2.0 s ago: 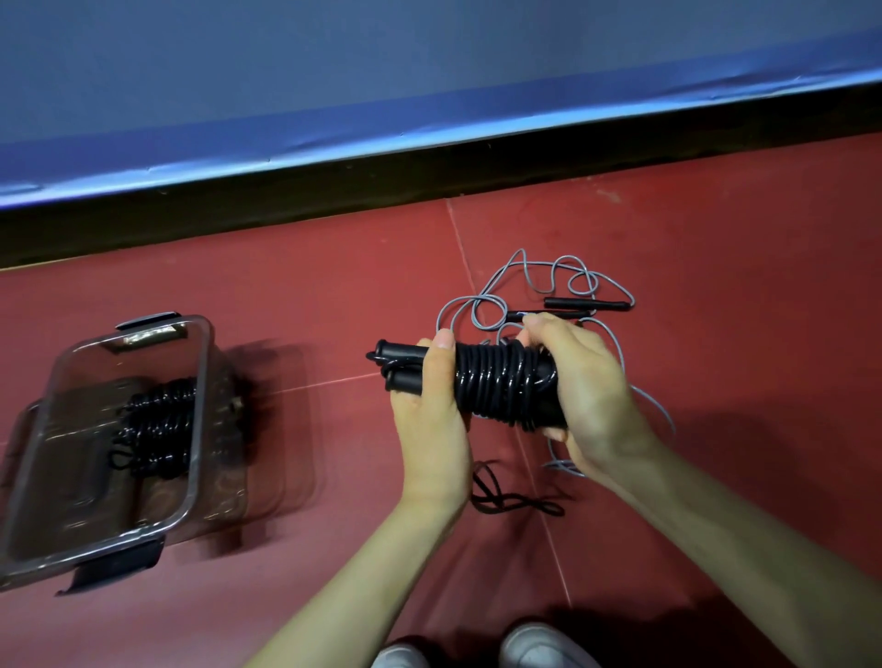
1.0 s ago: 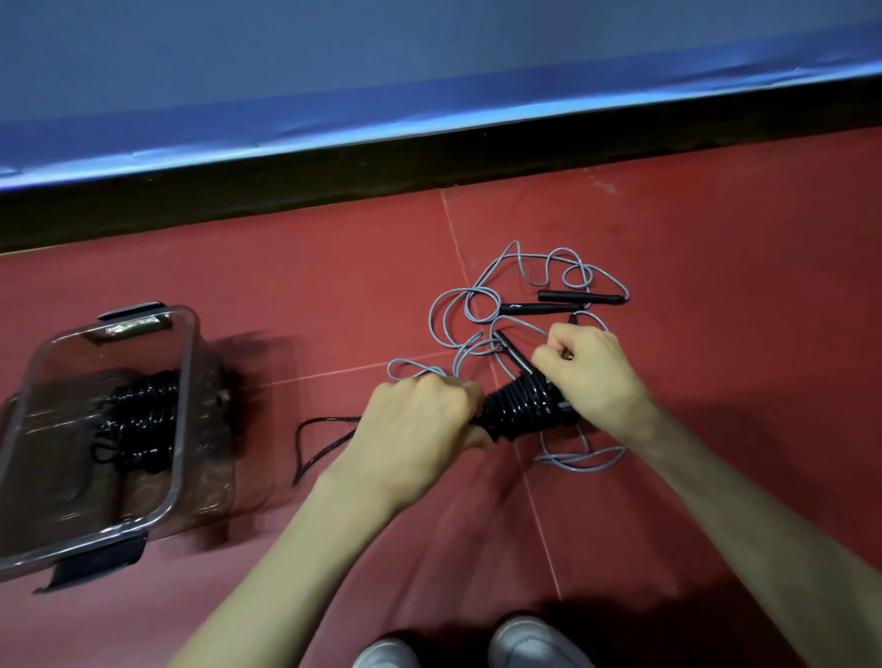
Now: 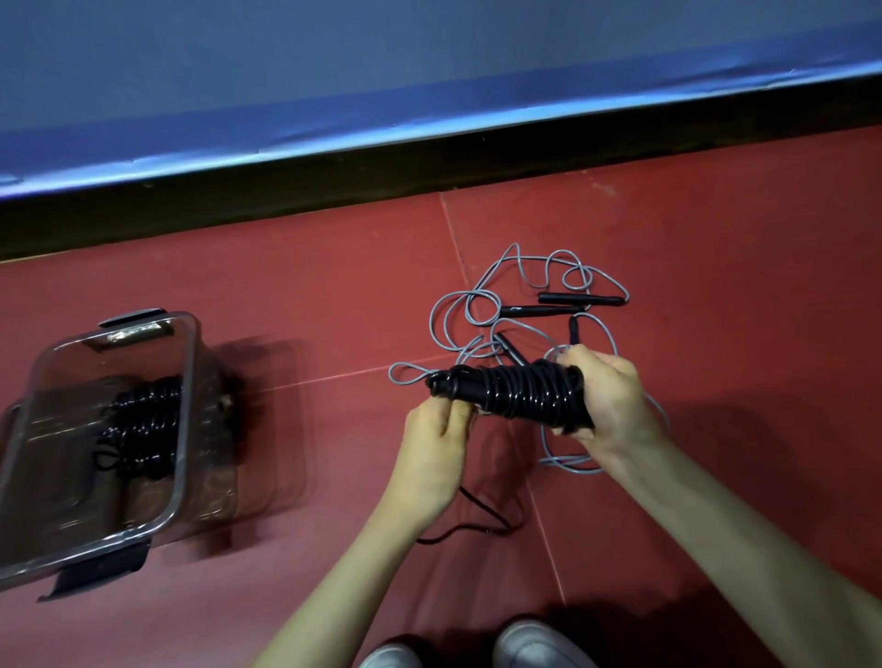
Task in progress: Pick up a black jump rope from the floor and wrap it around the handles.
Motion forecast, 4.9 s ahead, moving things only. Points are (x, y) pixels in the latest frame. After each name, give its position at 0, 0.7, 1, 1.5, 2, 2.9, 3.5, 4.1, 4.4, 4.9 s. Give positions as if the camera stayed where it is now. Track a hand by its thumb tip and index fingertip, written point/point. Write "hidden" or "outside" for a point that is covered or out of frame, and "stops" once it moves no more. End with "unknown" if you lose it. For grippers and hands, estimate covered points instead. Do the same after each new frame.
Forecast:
black jump rope: (524, 393) (534, 382) (527, 396) (541, 421) (521, 405) (533, 387) (528, 416) (533, 441) (535, 428) (535, 402)
left hand: (468, 390)/(470, 427) (471, 485)/(469, 458) (498, 431)/(472, 408) (516, 458)/(457, 447) (452, 362)/(456, 415) (480, 460)/(486, 456) (516, 449)/(469, 446) (507, 423)/(478, 459) (494, 389)/(494, 435) (485, 432)/(509, 393)
right hand: (558, 364)/(565, 376) (584, 333)/(586, 358) (571, 332)/(576, 356) (549, 357)/(553, 371) (550, 361)/(567, 371) (580, 334)/(583, 359) (528, 342)/(560, 359) (544, 360)/(560, 380) (557, 357)/(573, 377) (569, 358)/(589, 378)

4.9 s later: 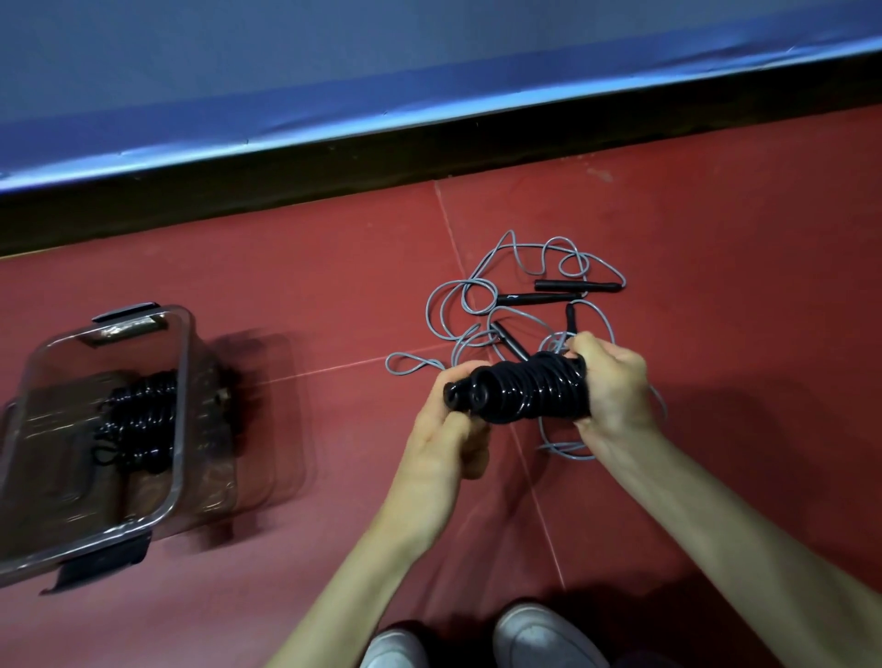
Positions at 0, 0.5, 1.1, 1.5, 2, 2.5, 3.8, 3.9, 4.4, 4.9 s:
black jump rope: (531, 388) (518, 361) (524, 351) (475, 367) (478, 398) (495, 386) (479, 393) (479, 399) (484, 417) (486, 381)
left hand: (480, 419)/(504, 380) (457, 349)/(471, 418) (463, 356)/(477, 395) (423, 330)/(420, 368) (467, 346)/(433, 396) (432, 371)/(440, 373) (412, 346)/(408, 348) (409, 355)/(405, 355) (407, 394)/(408, 382) (411, 356)/(409, 357)
right hand: (565, 344)/(584, 363) (577, 316)/(592, 337) (607, 273)/(614, 319) (489, 387)/(485, 329) (486, 448)/(454, 345) (484, 443)/(482, 341) (488, 457)/(455, 344) (491, 463)/(451, 353) (512, 465)/(450, 364) (476, 438)/(477, 312)

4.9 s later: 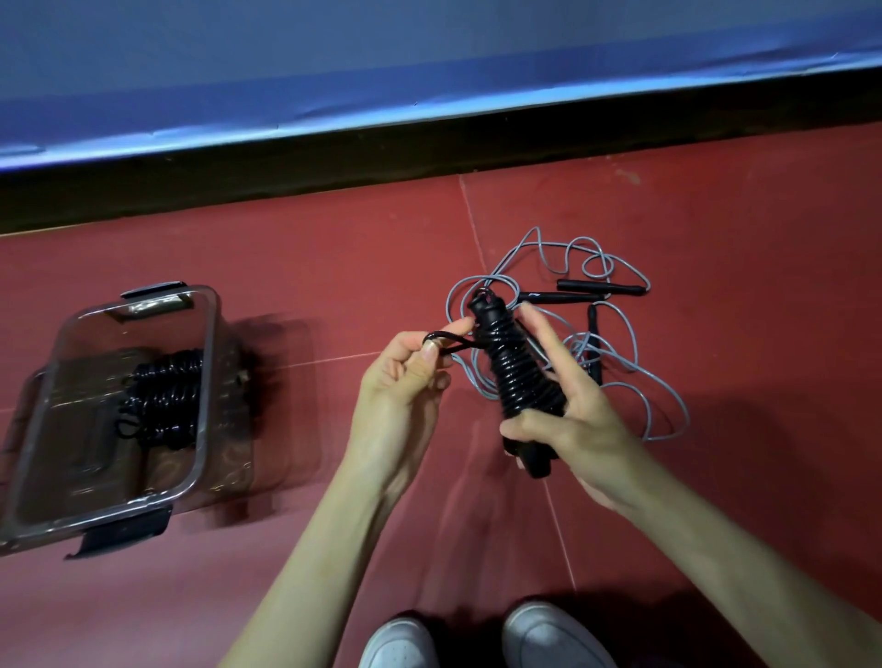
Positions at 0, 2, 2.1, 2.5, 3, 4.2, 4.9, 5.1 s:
black jump rope: (517, 375) (511, 416) (511, 422) (516, 423) (528, 433) (529, 423) (517, 407) (518, 408)
left hand: (442, 346)/(440, 347) (451, 375)/(446, 354) (453, 382)/(444, 362) (452, 387)/(449, 375) (458, 400)/(447, 384) (445, 379)/(450, 383) (444, 413)/(426, 392) (449, 415)/(413, 404)
right hand: (503, 431)/(512, 305) (524, 464)/(474, 366) (527, 469)/(473, 378) (516, 477)/(497, 422) (544, 476)/(485, 393) (550, 474)/(484, 406) (570, 454)/(480, 404) (567, 446)/(481, 397)

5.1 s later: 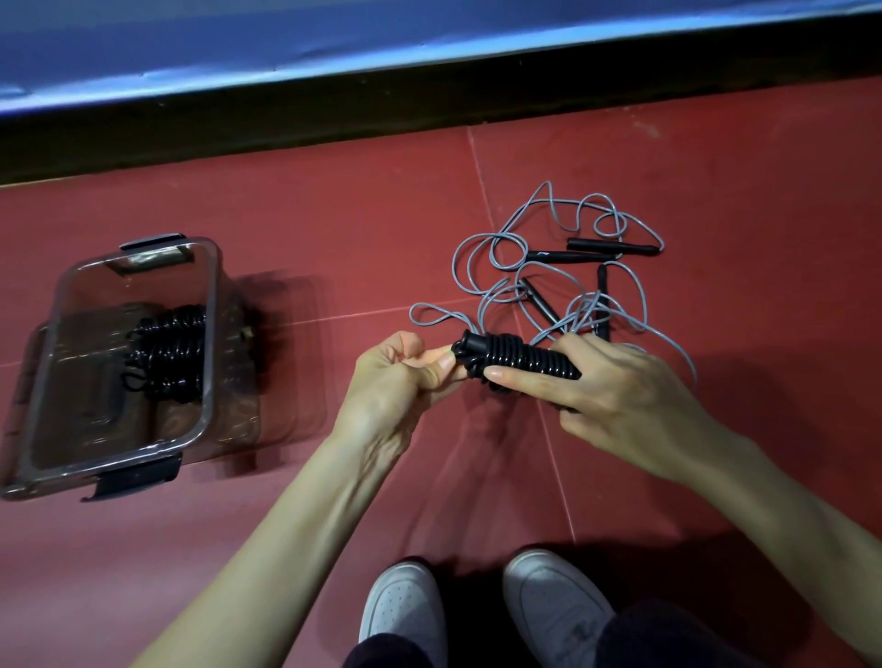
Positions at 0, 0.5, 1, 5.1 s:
black jump rope: (526, 361) (539, 373) (533, 386) (529, 368)
left hand: (455, 368)/(420, 355) (466, 365)/(470, 340) (461, 379)/(469, 358) (424, 322)/(446, 327)
right hand: (574, 399)/(489, 349) (580, 417)/(521, 319) (567, 432)/(510, 331) unknown

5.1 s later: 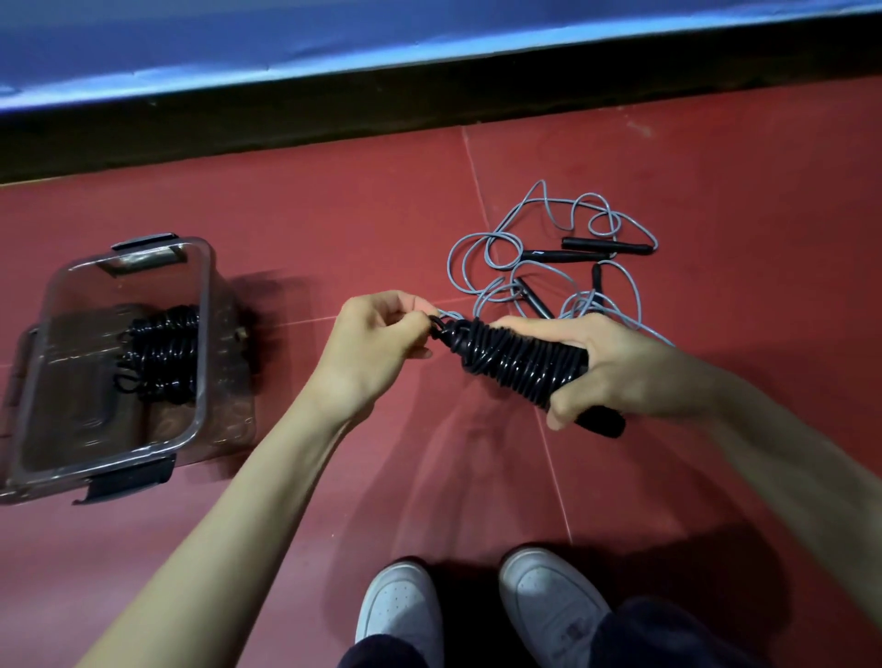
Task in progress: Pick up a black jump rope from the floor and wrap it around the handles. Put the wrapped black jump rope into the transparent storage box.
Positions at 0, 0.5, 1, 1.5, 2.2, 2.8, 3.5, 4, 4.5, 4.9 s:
black jump rope: (524, 366) (519, 382) (519, 381) (492, 381) (389, 329) (105, 364) (190, 415) (162, 425) stops

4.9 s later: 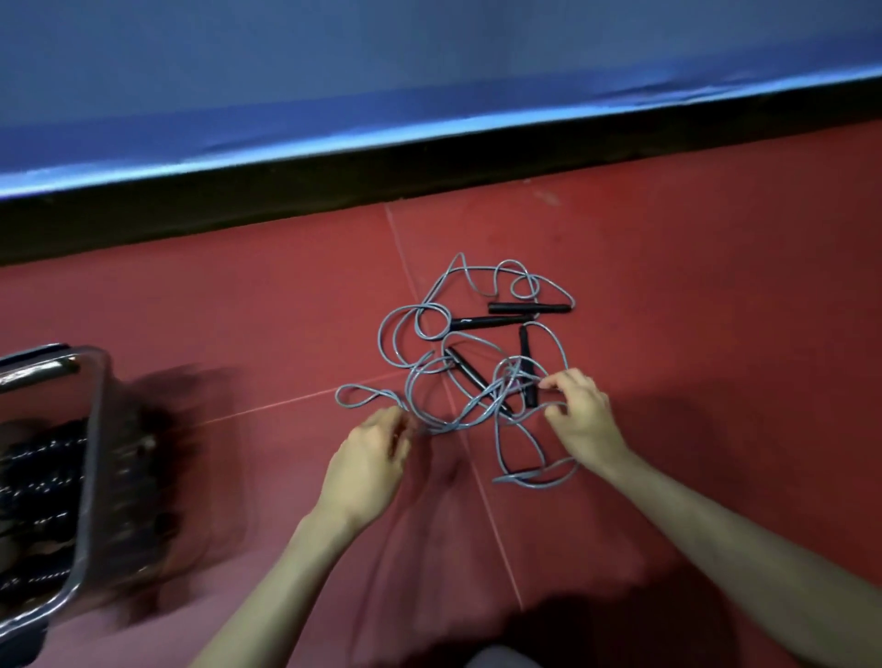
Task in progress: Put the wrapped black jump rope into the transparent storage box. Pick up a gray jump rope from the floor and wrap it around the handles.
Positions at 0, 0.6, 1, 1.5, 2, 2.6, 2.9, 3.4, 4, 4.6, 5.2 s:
gray jump rope with black handles: (489, 395) (484, 409) (460, 401) (469, 291) hidden hidden outside outside outside outside outside
left hand: (406, 433)/(405, 438) (397, 463)/(391, 477) (364, 380)/(355, 401) unknown
right hand: (554, 410)/(542, 392) (532, 449)/(517, 439) (514, 408)/(505, 402) (399, 159)/(384, 58) unknown

